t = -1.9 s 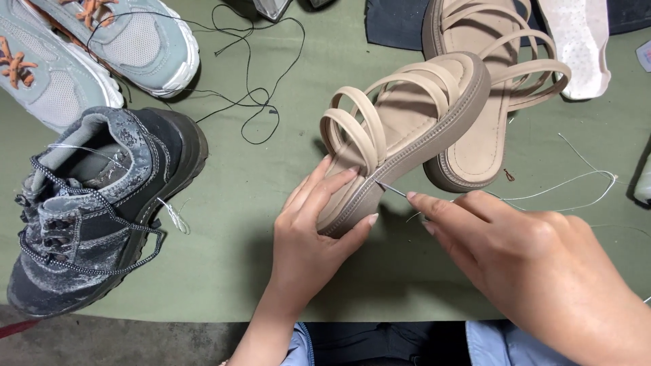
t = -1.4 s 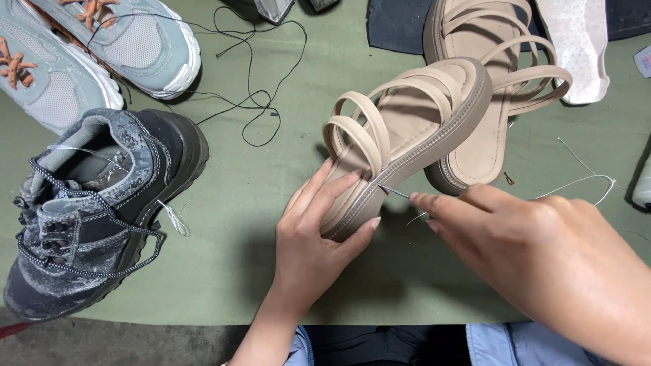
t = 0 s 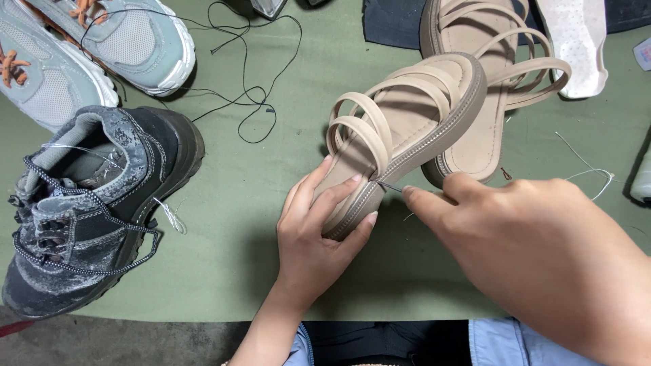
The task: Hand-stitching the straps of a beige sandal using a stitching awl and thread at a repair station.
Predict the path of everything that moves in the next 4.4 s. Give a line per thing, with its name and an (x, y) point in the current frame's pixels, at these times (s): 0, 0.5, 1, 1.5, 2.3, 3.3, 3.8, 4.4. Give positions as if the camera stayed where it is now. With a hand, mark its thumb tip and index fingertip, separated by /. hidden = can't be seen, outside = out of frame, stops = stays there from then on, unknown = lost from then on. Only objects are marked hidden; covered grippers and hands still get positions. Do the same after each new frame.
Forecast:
beige strappy platform sandal: (403, 137) (407, 143) (397, 143) (393, 134) (391, 129) (397, 131) (394, 130) (389, 128)
wooden-handled stitching awl: (400, 191) (399, 196) (386, 202) (391, 195) (404, 210) (409, 212) (403, 200) (407, 211)
left hand: (371, 212)/(357, 185) (367, 210)/(363, 191) (364, 215)/(351, 192) (358, 209)/(346, 178) (362, 211)/(350, 172) (370, 216)/(354, 174) stops
right hand: (493, 218)/(451, 218) (418, 214)/(432, 220) (430, 233)/(400, 201) (405, 229)/(394, 196) (411, 216)/(390, 198) (416, 213)/(391, 203) (410, 221)/(400, 200) (413, 215)/(394, 203)

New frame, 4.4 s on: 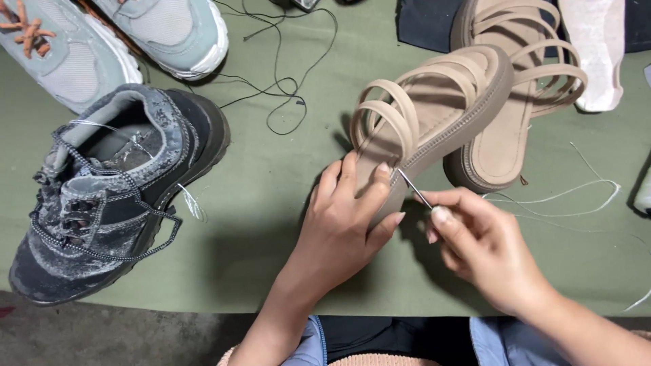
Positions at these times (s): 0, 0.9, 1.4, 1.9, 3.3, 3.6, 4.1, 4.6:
beige strappy platform sandal: (427, 126) (428, 144) (424, 146) (416, 151) (404, 137) (401, 133) (398, 131) (411, 137)
wooden-handled stitching awl: (431, 209) (441, 221) (441, 215) (444, 214) (420, 223) (416, 213) (416, 212) (419, 208)
left hand: (399, 213)/(384, 173) (404, 210)/(375, 181) (383, 181)/(363, 126) (396, 184)/(348, 70) (380, 213)/(369, 170) (379, 211)/(366, 170) (371, 211)/(365, 167) (383, 212)/(376, 170)
right hand: (438, 214)/(418, 201) (432, 229)/(431, 202) (442, 225)/(433, 201) (450, 225)/(439, 200) (416, 228)/(409, 204) (428, 223)/(409, 200) (438, 222)/(404, 194) (425, 217)/(414, 197)

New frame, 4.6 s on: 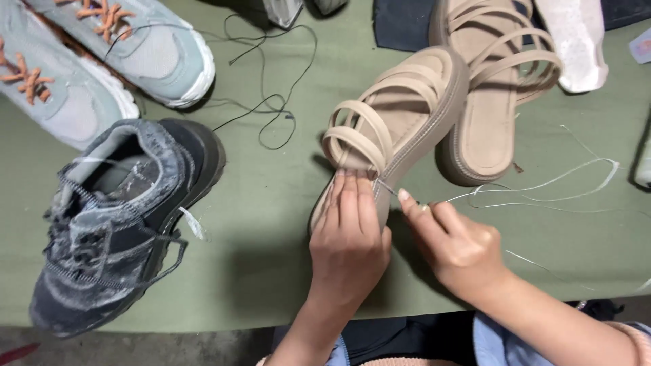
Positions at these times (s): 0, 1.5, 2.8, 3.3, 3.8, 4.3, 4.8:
beige strappy platform sandal: (392, 138) (385, 139) (388, 132) (388, 131) (386, 127) (377, 126) (388, 134)
wooden-handled stitching awl: (411, 205) (409, 217) (408, 220) (407, 222) (400, 203) (388, 192) (398, 196)
left hand: (373, 214)/(362, 174) (357, 216)/(364, 182) (365, 215)/(358, 177) (366, 210)/(359, 175) (364, 212)/(355, 175) (364, 217)/(349, 178) (368, 218)/(361, 180)
right hand: (419, 214)/(405, 195) (406, 226)/(406, 207) (413, 210)/(393, 214) (414, 209)/(393, 214) (400, 208)/(394, 206) (401, 212)/(389, 194) (418, 215)/(395, 190)

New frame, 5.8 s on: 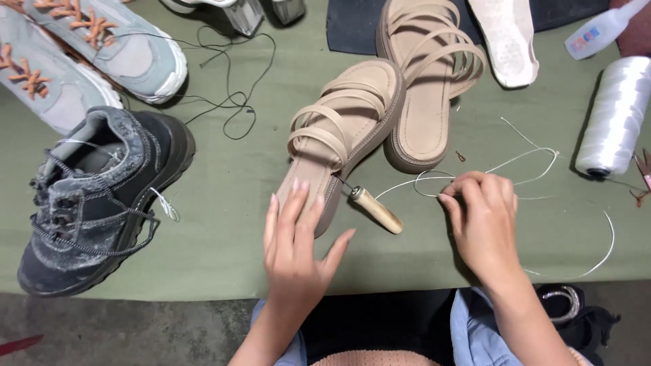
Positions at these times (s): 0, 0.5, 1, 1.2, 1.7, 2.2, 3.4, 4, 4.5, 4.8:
length of white thread: (498, 169) (497, 171) (480, 217) (423, 265) (230, 225) (175, 197) (189, 206) (209, 203) (209, 195) (215, 193)
left hand: (352, 226)/(321, 202) (402, 284)/(395, 261) (437, 313)/(440, 271) (325, 287)/(346, 302) (52, 231)/(76, 230) outside (278, 217)/(262, 182) (288, 176)/(293, 174) (299, 162)/(301, 167) (302, 171)/(308, 159)
right hand: (444, 198)/(448, 195) (441, 197)/(447, 195) (461, 288)/(456, 283) (460, 283)/(433, 272) (381, 229)/(376, 231) (396, 194)/(389, 191) (284, 202)/(280, 204) (381, 136)/(378, 110) (333, 156)/(321, 163) (360, 131)/(359, 141)

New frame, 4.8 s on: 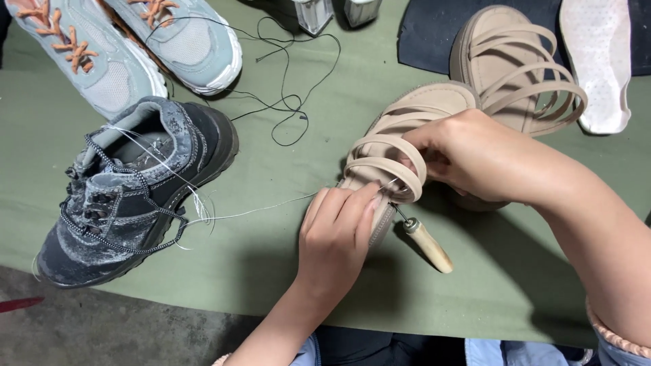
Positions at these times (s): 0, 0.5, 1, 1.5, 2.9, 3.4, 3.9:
wooden-handled stitching awl: (421, 237) (421, 237) (421, 237) (421, 237) (417, 231) (419, 230) (414, 226)
length of white thread: (267, 207) (279, 205) (275, 203) (271, 211) (299, 208) (270, 223) (270, 223)
left hand: (365, 198)/(374, 186) (361, 209)/(375, 203) (376, 218)/(376, 198) (399, 224)/(370, 201) (313, 200)/(307, 206) (392, 231)/(364, 196) (395, 219)/(375, 186)
right hand: (434, 162)/(432, 174) (424, 150)/(409, 159) (372, 159)/(374, 167) (365, 152)/(356, 155) (411, 241)/(414, 222) (417, 232)/(407, 211) (412, 228)/(407, 235)

